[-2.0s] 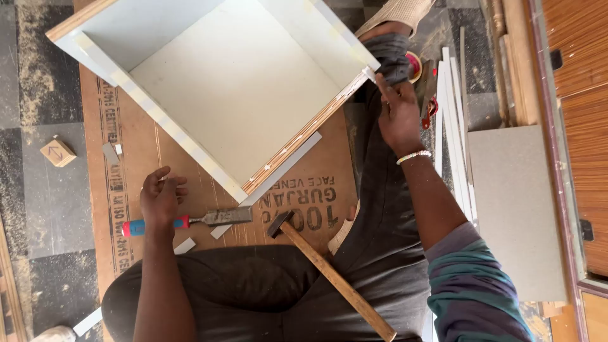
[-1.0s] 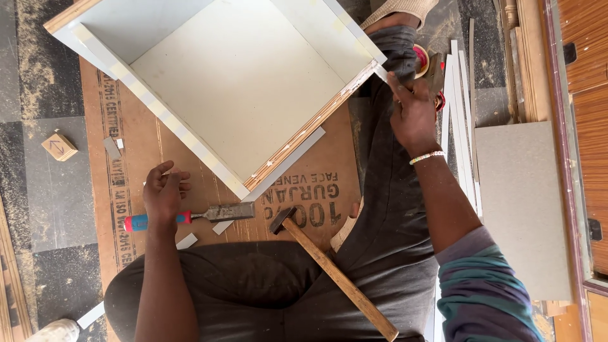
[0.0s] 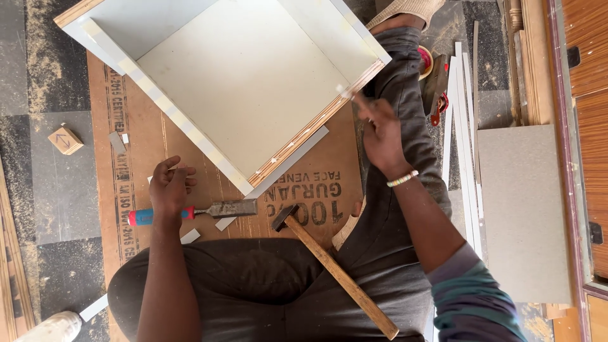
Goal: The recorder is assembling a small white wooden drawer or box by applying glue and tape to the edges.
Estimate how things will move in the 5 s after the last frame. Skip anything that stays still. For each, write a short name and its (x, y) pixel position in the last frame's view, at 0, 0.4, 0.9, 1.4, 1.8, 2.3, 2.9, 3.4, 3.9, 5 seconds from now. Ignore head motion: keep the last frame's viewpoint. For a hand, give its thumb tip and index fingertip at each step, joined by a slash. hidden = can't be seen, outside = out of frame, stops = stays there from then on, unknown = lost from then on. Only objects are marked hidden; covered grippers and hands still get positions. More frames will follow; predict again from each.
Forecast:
small glue spreader strip: (350, 95) (343, 118) (340, 106) (330, 126) (321, 130) (317, 136) (312, 129) (327, 131) (291, 172) (283, 180)
left hand: (182, 165)/(179, 159) (183, 166)/(181, 157) (183, 165)/(180, 157) (185, 161)/(183, 153) (186, 163)/(184, 153) (187, 163)/(186, 152) (190, 163)/(188, 153) (188, 164)/(188, 152) (192, 164)/(190, 153) (194, 164)/(192, 154)
right hand: (366, 119)/(354, 93) (372, 146)/(348, 122) (349, 135)/(343, 103) (346, 155)/(332, 125) (332, 160)/(324, 128) (337, 167)/(321, 135) (329, 159)/(317, 129) (349, 164)/(335, 129) (310, 197)/(296, 171) (302, 206)/(284, 177)

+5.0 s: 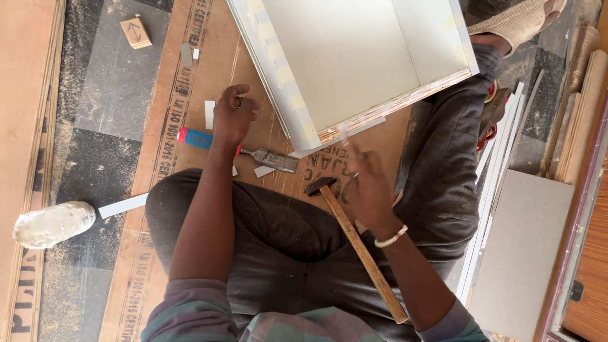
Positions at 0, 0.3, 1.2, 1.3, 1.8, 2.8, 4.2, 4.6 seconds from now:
small glue spreader strip: (347, 143) (343, 136) (334, 142) (338, 142) (333, 145) (330, 150) (437, 83) (392, 96)
right hand: (356, 173)/(351, 140) (352, 175)/(349, 136) (349, 176)/(339, 141) (351, 173)/(342, 140) (352, 180)/(338, 142) (342, 179)/(334, 146) (437, 114)/(442, 86) (388, 129)/(405, 99)

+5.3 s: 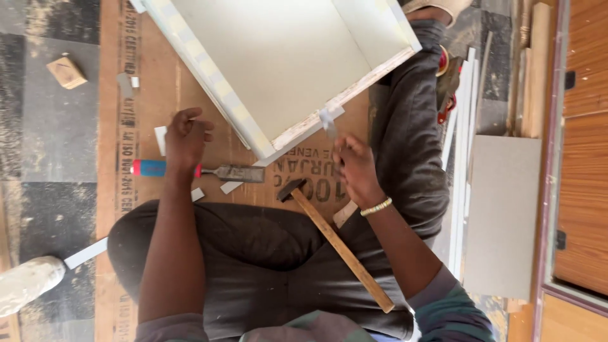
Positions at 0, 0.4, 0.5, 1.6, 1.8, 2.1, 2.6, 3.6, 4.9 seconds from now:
small glue spreader strip: (329, 123) (335, 121) (307, 148) (318, 137) (283, 155) (294, 161) (287, 160) (407, 53) (197, 179)
left hand: (198, 123)/(198, 111) (205, 124)/(204, 114) (202, 122)/(203, 112) (203, 123)/(203, 113) (203, 122)/(203, 113) (201, 123)/(200, 113) (201, 125)/(201, 115) (196, 121)/(195, 113) (237, 211)/(233, 186)
right hand: (337, 144)/(332, 143) (349, 147)/(345, 115) (324, 169)/(317, 144) (326, 172)/(314, 153) (314, 184)/(297, 151) (320, 186)/(299, 158) (309, 188)/(292, 156) (406, 85)/(409, 54) (232, 181)/(237, 171)

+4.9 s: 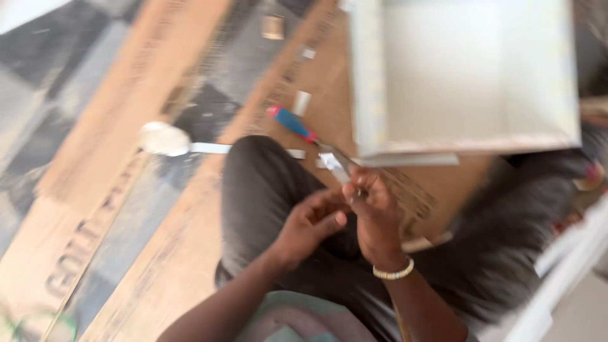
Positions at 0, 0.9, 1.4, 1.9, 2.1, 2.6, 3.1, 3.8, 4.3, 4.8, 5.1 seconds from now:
white wooden drawer: (461, 71) (461, 71) (461, 71) (461, 71) (461, 71) (422, 99) (442, 85) (396, 101) stops
small glue spreader strip: (336, 169) (141, 169) (146, 164) hidden hidden hidden hidden (156, 175) stops
white edge banding strip: (399, 161) (399, 161) (399, 161) (399, 161) (399, 161) (399, 161) (399, 161) (377, 178) (452, 212) (380, 148) (375, 144)
chisel with blue and red handle: (313, 140) (313, 140) (313, 140) (313, 140) (313, 140) (313, 140) (313, 140) (313, 140) (317, 171) stops
left hand: (340, 214)/(346, 193) (146, 197)/(151, 199) (143, 190)/(149, 192) (254, 197)/(259, 182) (329, 142)/(326, 131) (319, 110)/(323, 110) (298, 124)/(315, 122) (298, 176)/(300, 155) (339, 194)/(336, 175) (323, 118)/(327, 125) (320, 111)/(320, 115)
right hand: (350, 188)/(356, 182) (427, 256)/(430, 255) (447, 254)/(441, 256) (547, 272)/(573, 271) (519, 269)/(540, 271) (576, 296)/(577, 292) (561, 163)/(559, 147) (443, 189)/(447, 172) (534, 259)/(531, 252) (458, 190)/(463, 180) (459, 193)/(472, 179)

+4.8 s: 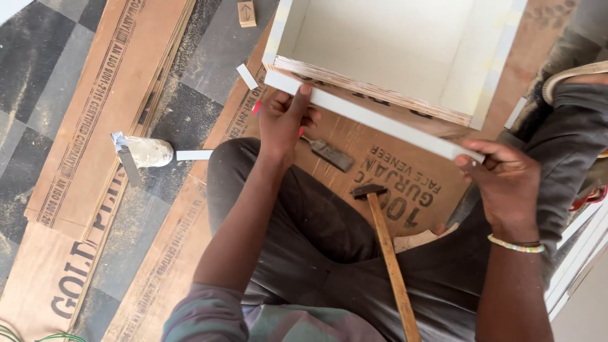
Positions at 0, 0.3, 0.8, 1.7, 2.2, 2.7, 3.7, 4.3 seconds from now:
white edge banding strip: (372, 117) (368, 112) (360, 107) (365, 109) (369, 108) (369, 113) stops
left hand: (305, 86)/(312, 94) (302, 79)/(303, 83) (304, 82)/(303, 84) (296, 80)/(292, 91) (293, 81)/(294, 92) (291, 87)/(285, 94) (293, 90)/(279, 71) (287, 84)/(264, 60)
right hand: (458, 158)/(464, 146) (460, 162)/(474, 145) (446, 157)/(459, 126) (445, 149)/(465, 126) (456, 147)/(487, 127) (453, 159)/(470, 151) (452, 164)/(470, 157) (329, 107)/(323, 79)

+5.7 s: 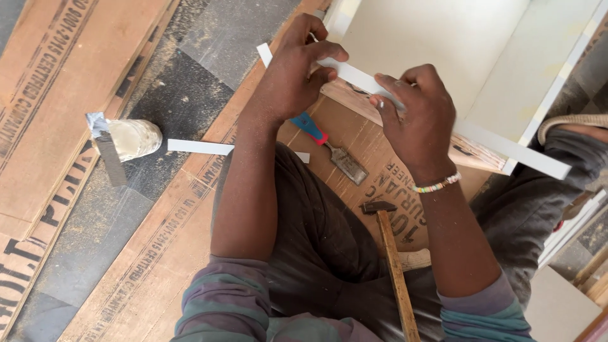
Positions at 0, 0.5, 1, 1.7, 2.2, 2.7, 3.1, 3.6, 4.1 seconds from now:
white wooden drawer: (456, 66) (456, 66) (456, 66) (471, 75) (464, 74) (464, 76) (464, 78) (467, 78) (472, 75)
white edge banding strip: (447, 122) (420, 114) (428, 107) (442, 112) stops
left hand: (337, 74)/(343, 58) (337, 73)/(347, 56) (345, 69)/(358, 55) (351, 64)/(360, 53) (344, 61)/(352, 50) (341, 61)/(353, 50) (345, 61)/(357, 51) (351, 68)/(362, 47) (413, 152)/(435, 101)
right hand: (371, 100)/(379, 78) (369, 101)/(379, 82) (453, 151)/(471, 130) (508, 165)/(522, 159) (499, 162)/(519, 152) (502, 163)/(519, 157) (503, 164)/(520, 160) (503, 173)/(521, 159) (470, 183)/(522, 151)

